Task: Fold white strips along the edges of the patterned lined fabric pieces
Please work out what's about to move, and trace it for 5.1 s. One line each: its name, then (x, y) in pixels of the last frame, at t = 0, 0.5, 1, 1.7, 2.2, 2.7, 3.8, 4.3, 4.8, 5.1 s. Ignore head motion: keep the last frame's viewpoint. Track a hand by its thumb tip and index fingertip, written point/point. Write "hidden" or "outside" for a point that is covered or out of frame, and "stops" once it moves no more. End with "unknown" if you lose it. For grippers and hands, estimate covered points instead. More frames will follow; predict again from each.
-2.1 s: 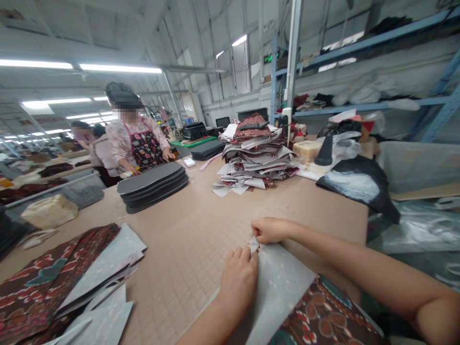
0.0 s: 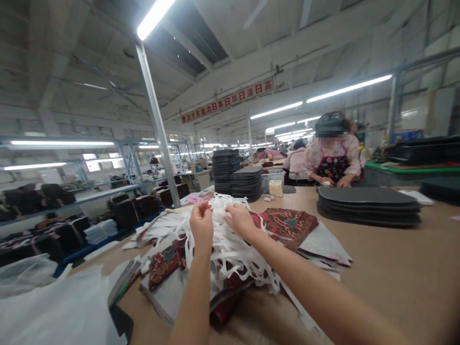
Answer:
tangled bundle of white strips: (224, 235) (225, 233) (229, 233) (242, 225) (243, 221) (247, 211) (234, 224) (218, 222) (295, 230) (295, 230)
white strip: hidden hidden hidden hidden hidden hidden hidden (355, 254) outside outside
white strip: hidden hidden hidden hidden hidden hidden hidden hidden (439, 303) outside
left hand: (211, 209)/(211, 203) (212, 217)/(208, 209) (217, 219)/(215, 209) (227, 209)/(224, 210) (223, 205)/(222, 208) (199, 210)/(197, 211) (219, 197)/(217, 193) (194, 209)/(191, 211) (288, 205)/(281, 196) (425, 333)/(416, 298)
right hand: (227, 217)/(226, 215) (230, 210)/(230, 208) (264, 189)/(261, 192) (260, 225)/(258, 222) (251, 224)/(250, 219) (305, 198)/(302, 198) (277, 224)/(278, 229) (386, 260)/(406, 266) outside outside

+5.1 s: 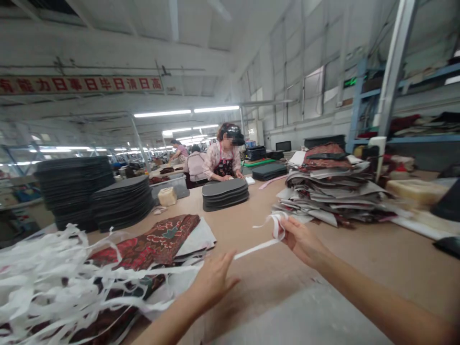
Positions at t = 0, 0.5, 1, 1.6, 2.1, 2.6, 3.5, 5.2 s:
patterned fabric piece with grey lining: (302, 318) (302, 318) (302, 318) (302, 318) (302, 318) (302, 318) (302, 318) outside
white strip: (275, 224) (272, 228) (277, 212) (285, 216) (291, 224) (281, 234) (309, 255) (265, 325)
white strip: (252, 250) (275, 252) (275, 253) (235, 247) (221, 268) stops
left hand: (235, 273)/(234, 251) (268, 238)/(267, 240) (262, 216)/(259, 218) (227, 208)/(228, 211) (272, 238)/(269, 227) (264, 251)/(266, 254) (272, 260)/(261, 245) outside
right hand: (284, 217)/(283, 222) (276, 229)/(273, 233) (289, 216)/(285, 218) (306, 205)/(305, 207) (295, 213)/(291, 212) (304, 213)/(301, 211) (303, 213)/(295, 208) unknown

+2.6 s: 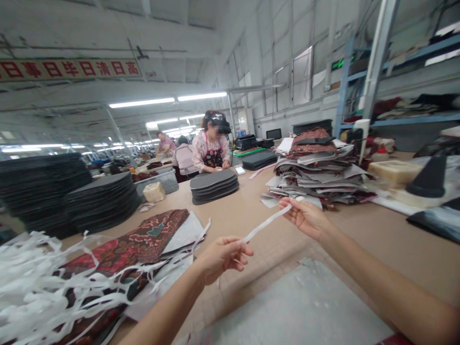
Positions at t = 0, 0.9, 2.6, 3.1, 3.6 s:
patterned fabric piece with grey lining: (298, 311) (298, 311) outside outside (290, 336)
white strip: (264, 224) (291, 243) (250, 314) (247, 310) (262, 300)
left hand: (247, 244)/(249, 246) (254, 253)/(245, 237) outside outside (233, 337)/(256, 312)

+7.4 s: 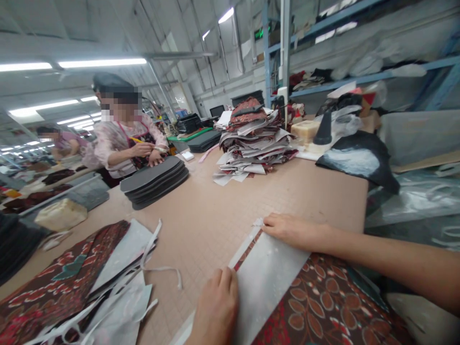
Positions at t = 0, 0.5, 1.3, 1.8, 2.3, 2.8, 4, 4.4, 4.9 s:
patterned fabric piece with grey lining: (262, 286) (242, 311) (225, 339) outside outside (222, 342) (251, 296) (278, 267) (280, 264)
white strip: (237, 257) (217, 285) (222, 273) (219, 272) (227, 263) (232, 257) (225, 274) (258, 223) (254, 230)
left hand: (222, 287)/(234, 273) outside outside outside outside outside unknown

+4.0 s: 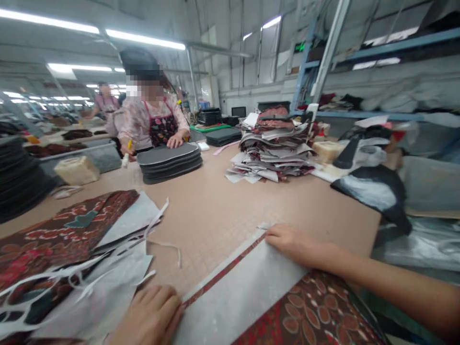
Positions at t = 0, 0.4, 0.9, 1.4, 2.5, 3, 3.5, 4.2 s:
patterned fabric piece with grey lining: (244, 292) (275, 273) (278, 271) (270, 269) hidden hidden hidden hidden
white strip: (223, 265) (264, 226) (258, 232) (253, 237) hidden hidden hidden hidden
right hand: (270, 242)/(267, 246) (277, 228)/(270, 231) (270, 225)/(268, 227) (268, 223)/(266, 223) (266, 265)/(258, 275) (177, 259)/(178, 260) (187, 279)/(171, 285) (190, 298)/(187, 305)

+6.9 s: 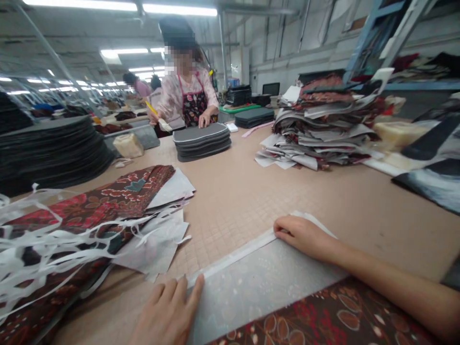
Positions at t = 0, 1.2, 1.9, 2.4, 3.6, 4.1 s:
patterned fabric piece with grey lining: (262, 278) (293, 260) (276, 266) (287, 260) (309, 267) (269, 281)
white strip: (237, 255) (269, 237) (250, 247) (266, 237) (283, 223) (247, 246)
left hand: (178, 308)/(202, 278) (240, 261)/(255, 248) unknown
right hand: (280, 231)/(280, 237) (304, 219)/(303, 221) (310, 230)/(300, 234) (324, 224)/(326, 229) (312, 227)/(300, 226) (312, 225)/(302, 229)

